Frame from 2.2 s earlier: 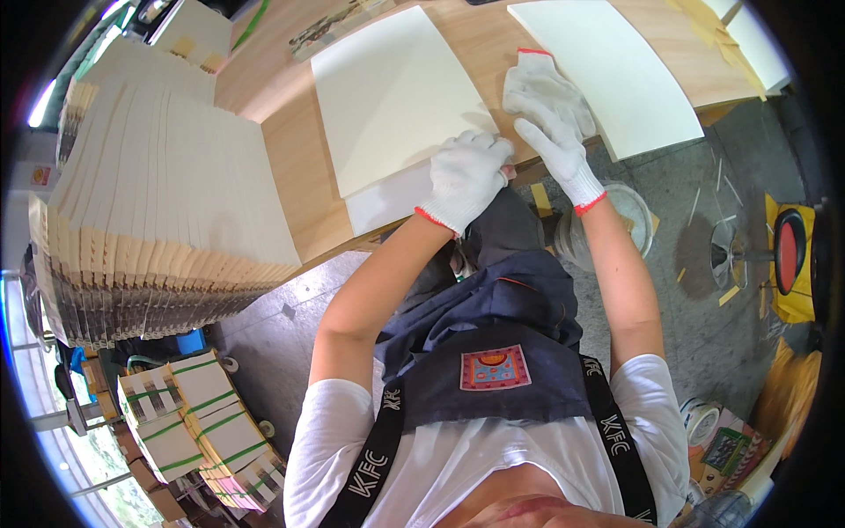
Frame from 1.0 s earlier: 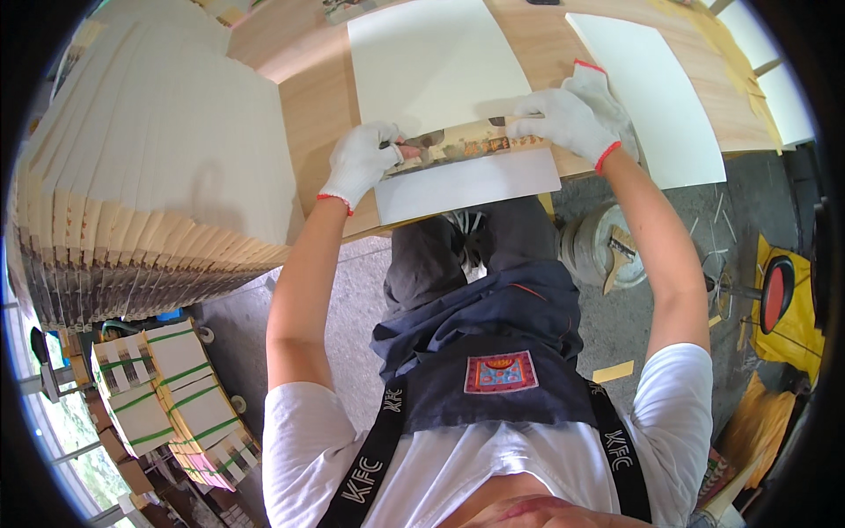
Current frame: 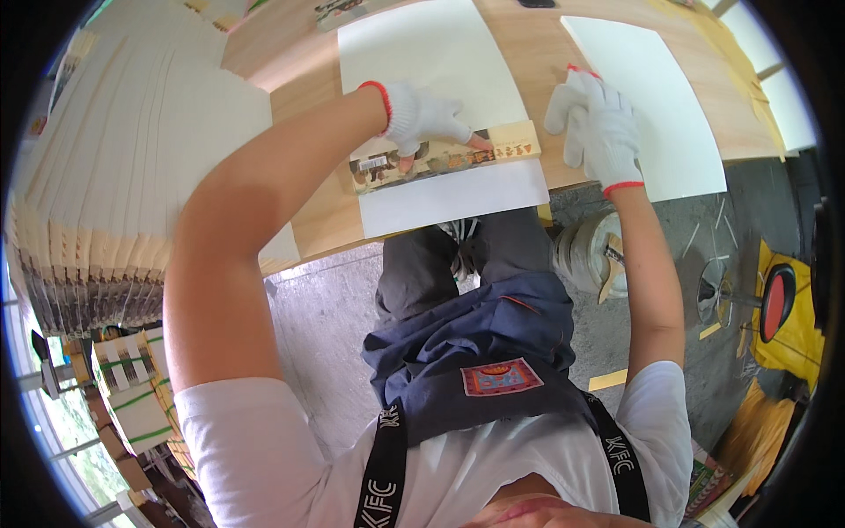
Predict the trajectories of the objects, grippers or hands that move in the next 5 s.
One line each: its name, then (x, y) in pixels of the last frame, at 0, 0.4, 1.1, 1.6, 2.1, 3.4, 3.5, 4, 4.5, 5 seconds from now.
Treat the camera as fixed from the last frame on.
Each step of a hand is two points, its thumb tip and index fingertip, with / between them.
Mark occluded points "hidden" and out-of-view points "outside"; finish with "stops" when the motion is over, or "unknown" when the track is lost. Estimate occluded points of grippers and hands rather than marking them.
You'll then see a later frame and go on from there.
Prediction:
cream paper stack: (425, 69) (425, 69) (425, 69) (425, 69) (425, 69) (75, 76) hidden hidden hidden hidden
loose white glove with red cuff: (573, 103) (511, 158) (387, 199) (539, 163) (572, 117) stops
printed paper label strip: (446, 156) (430, 164) (492, 150) (439, 159) (436, 151) (215, 138) (101, 131) (50, 163) hidden hidden
left hand: (399, 158)/(487, 152) (403, 149)/(471, 136) (446, 150)/(495, 125) (411, 142)/(489, 145) (399, 199)/(411, 189) (78, 248)/(84, 187) (27, 306)/(27, 254) (36, 273)/(46, 270) (129, 314)/(83, 300) (596, 185)/(603, 183)
right hand: (573, 108)/(575, 91) (536, 160)/(516, 145) (389, 192)/(378, 183) (553, 154)/(536, 144) (533, 153)/(509, 128) outside outside unknown

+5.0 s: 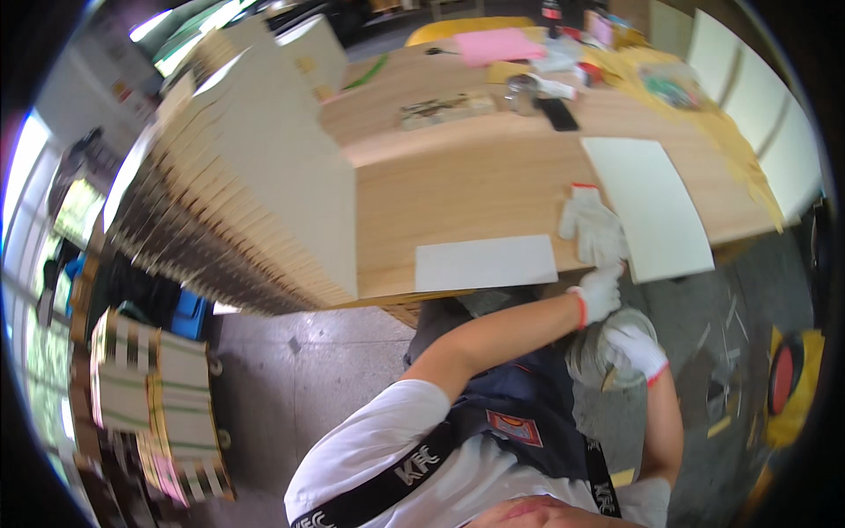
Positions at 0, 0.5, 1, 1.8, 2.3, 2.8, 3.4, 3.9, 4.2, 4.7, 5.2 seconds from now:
cream paper stack: (651, 205) (650, 197) (663, 214) (484, 189) stops
left hand: (605, 283)/(611, 281) (647, 232)/(643, 242) (649, 217)/(642, 212) (428, 232)/(430, 232) (433, 279)/(416, 248) (431, 279)/(419, 243) unknown
right hand: (610, 331)/(606, 345) (721, 261)/(698, 261) (700, 271)/(690, 269) (546, 218)/(552, 219) (545, 266)/(564, 229) (536, 265)/(563, 224) (538, 265)/(565, 224) (538, 265)/(563, 224) (568, 244)/(578, 222) (575, 246)/(574, 230) (574, 246)/(572, 230)

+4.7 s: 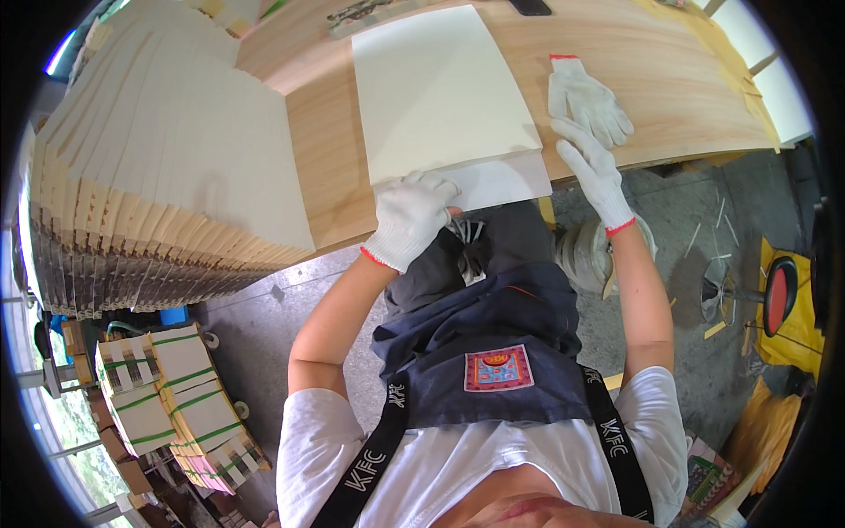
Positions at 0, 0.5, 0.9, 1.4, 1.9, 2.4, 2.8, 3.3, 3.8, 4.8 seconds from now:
loose white glove with red cuff: (586, 100) (586, 100) (586, 100) (586, 100) (586, 100) (586, 100) (586, 100) (549, 109) (379, 195) (435, 175)
printed paper label strip: hidden (480, 175) (474, 171) (459, 152) (456, 156) (451, 151) (445, 159) (451, 157) (475, 153) (490, 148)
left hand: (454, 213)/(453, 194) (435, 197)/(441, 192) (433, 174)/(433, 170) (417, 163)/(398, 161) (409, 164)/(394, 162) (406, 161)/(397, 150) (407, 161)/(476, 138) (425, 150)/(471, 140) (478, 151)/(496, 136) (453, 163)/(448, 127)
right hand: (562, 146)/(557, 126) (561, 146)/(555, 127) (531, 141)/(525, 121) (507, 137)/(511, 133) (505, 139)/(520, 135) (501, 135)/(519, 131) (501, 133)/(513, 122) (558, 124)/(546, 105) (386, 205)/(367, 197) (431, 187)/(416, 174)

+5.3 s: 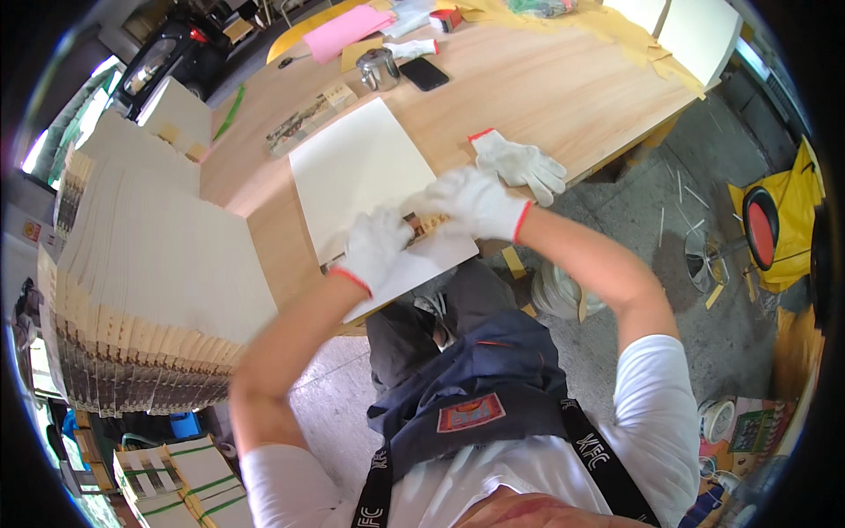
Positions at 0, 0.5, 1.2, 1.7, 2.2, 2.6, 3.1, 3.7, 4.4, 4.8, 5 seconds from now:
cream paper stack: (362, 174) (362, 174) (353, 173) (181, 136) (45, 243) (65, 249) hidden hidden hidden hidden hidden
bunch of printed strips with white backs: (416, 272) (416, 272) (416, 272) (416, 272) (416, 272) (416, 272) (416, 272) (403, 250) (381, 171) (362, 156) (347, 147)
printed paper label strip: (420, 227) (388, 242) (376, 217) (239, 220) (66, 252) (75, 249) hidden hidden hidden hidden hidden
left hand: (400, 242)/(409, 227) (343, 273)/(347, 272) (321, 241)/(326, 241) (118, 324)/(122, 283) (51, 338)/(64, 340) (56, 343)/(74, 343) (131, 341)/(86, 360) (401, 283)/(392, 255) (303, 167)/(331, 173) (346, 170)/(360, 173) (348, 158)/(352, 161)
right hand: (456, 219)/(435, 196) (468, 219)/(433, 206) (403, 137)/(402, 150) (361, 46)/(333, 35) (70, 166)/(90, 160) (96, 158)/(118, 152) (258, 185)/(266, 166) (444, 258)/(416, 236) (423, 143)/(428, 145) (388, 126)/(392, 135) (370, 116)/(377, 118)

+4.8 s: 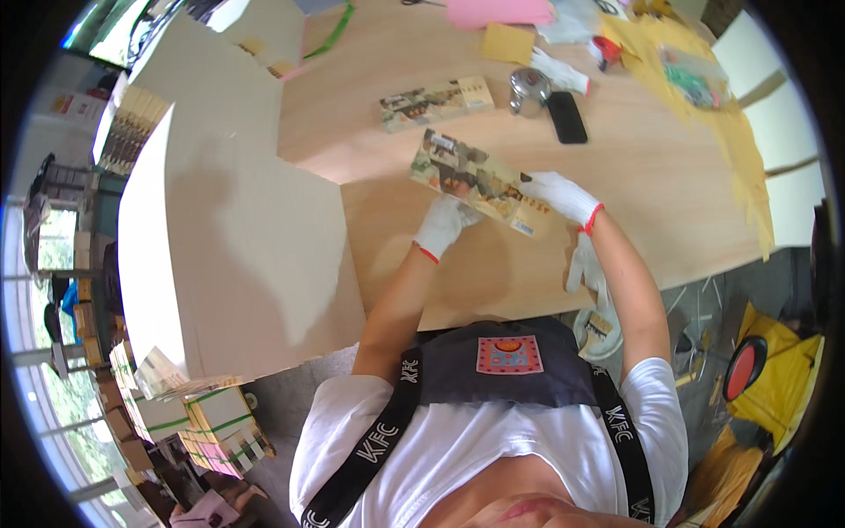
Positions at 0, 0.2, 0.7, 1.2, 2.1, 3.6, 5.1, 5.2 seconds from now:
bunch of printed strips with white backs: (481, 182) (467, 159) (442, 123) (440, 123) (437, 123) (486, 201) (456, 202) (457, 204)
left hand: (458, 181)/(467, 183) (462, 166)/(463, 166) (439, 130)/(444, 135) (440, 127)/(447, 133) (440, 126)/(447, 133) (451, 219)/(448, 215) (449, 215)/(409, 195) (450, 217)/(417, 195)
right hand: (523, 187)/(518, 183) (506, 153)/(507, 147) (466, 99)/(458, 88) (463, 95)/(457, 87) (464, 97)/(458, 87) (526, 194)/(522, 181) (488, 183)/(481, 178) (491, 188)/(483, 182)

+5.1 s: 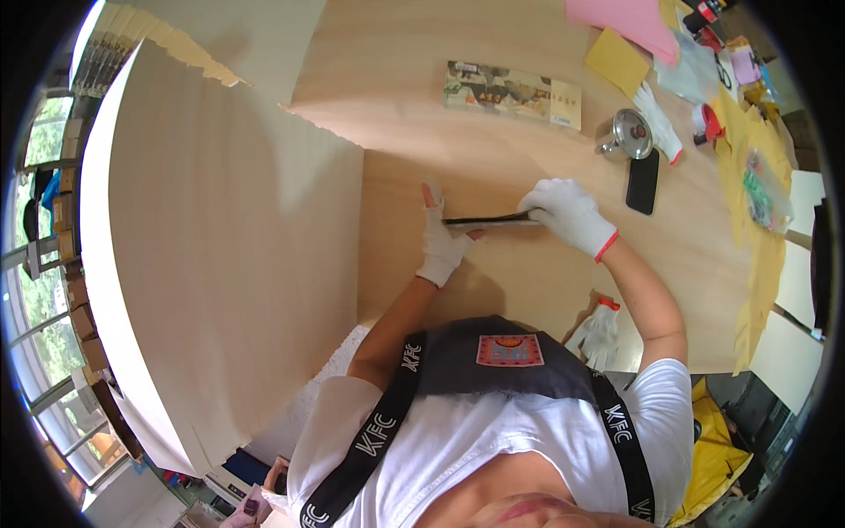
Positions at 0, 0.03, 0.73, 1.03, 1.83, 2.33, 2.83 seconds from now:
bunch of printed strips with white backs: (491, 220) (492, 222) (514, 237) (518, 236) (522, 241) (498, 229) (510, 246)
left hand: (476, 224)/(440, 189) (477, 227)/(450, 192) (462, 241)/(468, 234) (459, 244)/(469, 237) (469, 244)/(472, 241) (470, 226)/(457, 210) (463, 245)/(465, 244)
right hand: (535, 216)/(529, 205) (536, 223)/(530, 211) (568, 251)/(565, 233) (541, 188)/(536, 161) (524, 85)/(525, 69) (535, 221)/(525, 207) (575, 252)/(565, 242)

